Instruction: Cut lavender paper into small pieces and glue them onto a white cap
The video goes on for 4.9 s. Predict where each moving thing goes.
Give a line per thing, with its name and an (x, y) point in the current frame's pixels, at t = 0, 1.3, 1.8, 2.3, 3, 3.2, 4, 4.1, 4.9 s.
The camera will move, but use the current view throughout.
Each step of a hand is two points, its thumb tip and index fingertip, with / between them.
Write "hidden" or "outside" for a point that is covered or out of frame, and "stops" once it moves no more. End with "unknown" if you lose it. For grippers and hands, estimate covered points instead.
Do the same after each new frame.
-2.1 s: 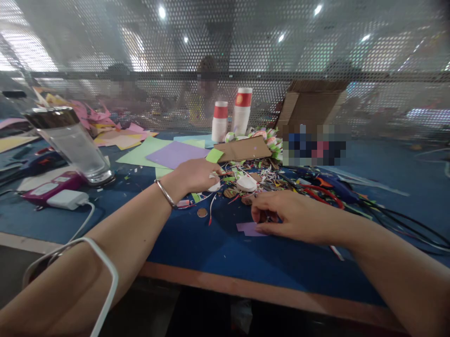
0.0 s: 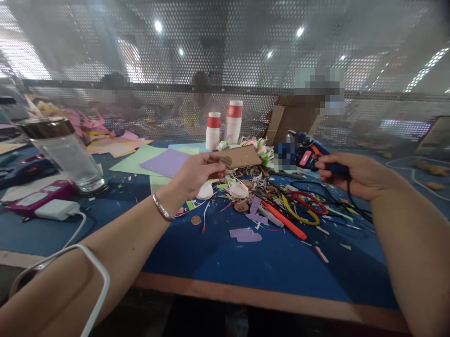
small brown cardboard disc: (225, 162) (255, 181) (246, 172) (225, 158) stops
blue hot glue gun: (318, 155) (283, 154) (287, 154) (279, 165) (275, 168) stops
left hand: (226, 166)/(225, 161) (256, 186)/(250, 181) (248, 177)/(240, 179) (231, 163)/(224, 162) stops
right hand: (318, 159)/(323, 163) (259, 173)/(265, 177) (262, 171)/(268, 183) (263, 178)/(275, 195) (261, 179)/(274, 195) (261, 178)/(276, 195) (262, 180)/(282, 193) (263, 180)/(281, 193) (265, 179)/(278, 191)

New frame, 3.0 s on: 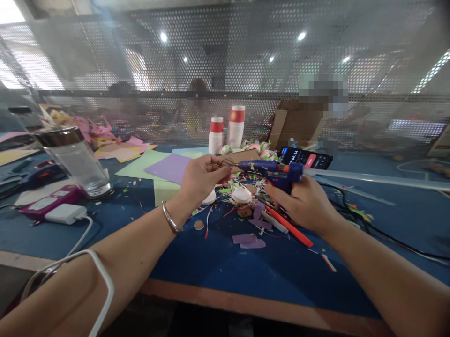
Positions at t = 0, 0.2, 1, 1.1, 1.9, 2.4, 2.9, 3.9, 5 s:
blue hot glue gun: (277, 174) (277, 174) (277, 174) (277, 174) (277, 173) (280, 172) (283, 171) (303, 175) (303, 191)
left hand: (232, 168)/(226, 169) (232, 168)/(226, 169) (232, 168)/(226, 168) (233, 168)/(225, 168) (231, 167)/(225, 168) (228, 165)/(226, 167) (232, 164)/(229, 166) (233, 165)/(232, 172) (225, 163)/(219, 170)
right hand: (263, 185)/(277, 200) (264, 184)/(279, 201) (265, 186)/(286, 199) (265, 185)/(285, 199) (268, 185)/(282, 197) (271, 186)/(280, 196) (271, 183)/(284, 197) (289, 178)/(307, 193) (261, 194)/(263, 200)

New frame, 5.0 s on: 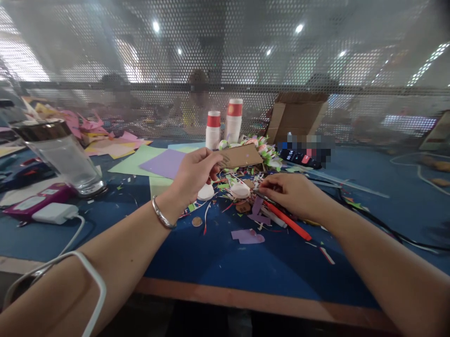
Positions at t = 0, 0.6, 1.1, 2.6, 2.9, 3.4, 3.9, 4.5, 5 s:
small brown cardboard disc: (222, 160) (228, 167) (238, 172) stops
small lavender paper strip: (243, 234) (243, 234) (238, 233) (240, 233) (241, 232) (241, 233) (248, 225) (247, 222) (248, 216)
left hand: (222, 158)/(217, 165) (227, 163)/(225, 169) (236, 170)/(232, 177) stops
right hand: (260, 189)/(261, 195) (243, 233)/(244, 225) (244, 242)/(244, 237) (252, 240)/(242, 238) (252, 241)/(243, 237) (252, 239)/(244, 236) (257, 220)/(252, 223) (257, 224)/(255, 223) (257, 215)/(254, 217)

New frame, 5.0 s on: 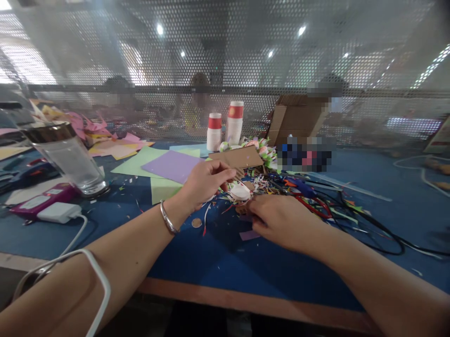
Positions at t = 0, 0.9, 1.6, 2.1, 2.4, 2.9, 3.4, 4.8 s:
small brown cardboard disc: (238, 172) (237, 172) (240, 168) (243, 172) (245, 173) (244, 174) (244, 181) (236, 174)
small lavender paper strip: (247, 217) hidden (254, 175) (253, 179) (254, 178) (253, 179) (250, 185) (250, 180)
left hand: (236, 171)/(232, 177) (237, 166)/(237, 173) (237, 167)/(234, 171) (246, 171)/(240, 175) (253, 178)/(239, 178) (252, 180)/(237, 178) (250, 187)/(240, 184) (244, 173)/(241, 174)
right hand: (257, 217)/(254, 219) (250, 186)/(248, 187) (254, 178)/(256, 175) (253, 179)/(256, 180) (254, 178)/(258, 182) (251, 180)/(256, 182) (247, 185)/(250, 189) (255, 178)/(256, 186)

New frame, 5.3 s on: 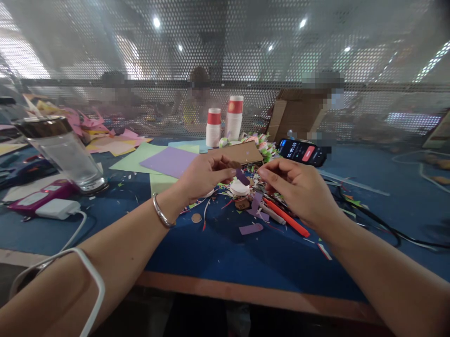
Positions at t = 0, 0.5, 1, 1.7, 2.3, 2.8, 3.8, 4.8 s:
small brown cardboard disc: (234, 168) (242, 183) (244, 181) (245, 183) (247, 185) (248, 187) (235, 172) (234, 168)
small lavender paper strip: (243, 178) (245, 200) (245, 189) (246, 168) (250, 171) (252, 172) (230, 156) (227, 153)
left hand: (240, 174)/(236, 170) (248, 191)/(246, 191) (252, 175)/(244, 181) (252, 185)/(247, 180) (253, 189)/(248, 185) (253, 191)/(246, 184) (239, 171)/(232, 169) (235, 169)/(227, 166)
right hand: (258, 171)/(258, 177) (249, 183)/(252, 189) (256, 184)/(255, 187) (252, 180)/(253, 181) (252, 179)/(252, 183) (254, 181)/(256, 187) (267, 187)/(271, 191) (297, 178)/(302, 176)

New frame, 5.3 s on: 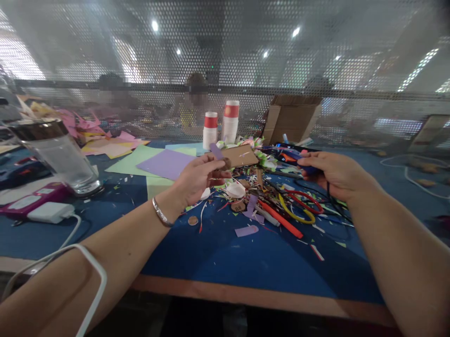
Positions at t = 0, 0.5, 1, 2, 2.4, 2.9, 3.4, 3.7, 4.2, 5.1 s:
small brown cardboard disc: (225, 164) (233, 164) (220, 166) (221, 164) (221, 166) (221, 165) (215, 161) (216, 163) (217, 163) (221, 167)
blue hot glue gun: (294, 157) (295, 149) (296, 138) (277, 160) (272, 166) stops
small lavender paper strip: (216, 152) (224, 153) (214, 155) (214, 152) (215, 153) (215, 153) (204, 149) (207, 151) (208, 152) (215, 154)
left hand: (225, 162)/(222, 163) (234, 166)/(233, 164) (218, 165)/(217, 164) (220, 162)/(216, 162) (224, 164)/(216, 165) (222, 164)/(215, 164) (213, 157)/(210, 156) (216, 159)/(215, 158) (217, 160)/(215, 159) (221, 166)/(216, 166)

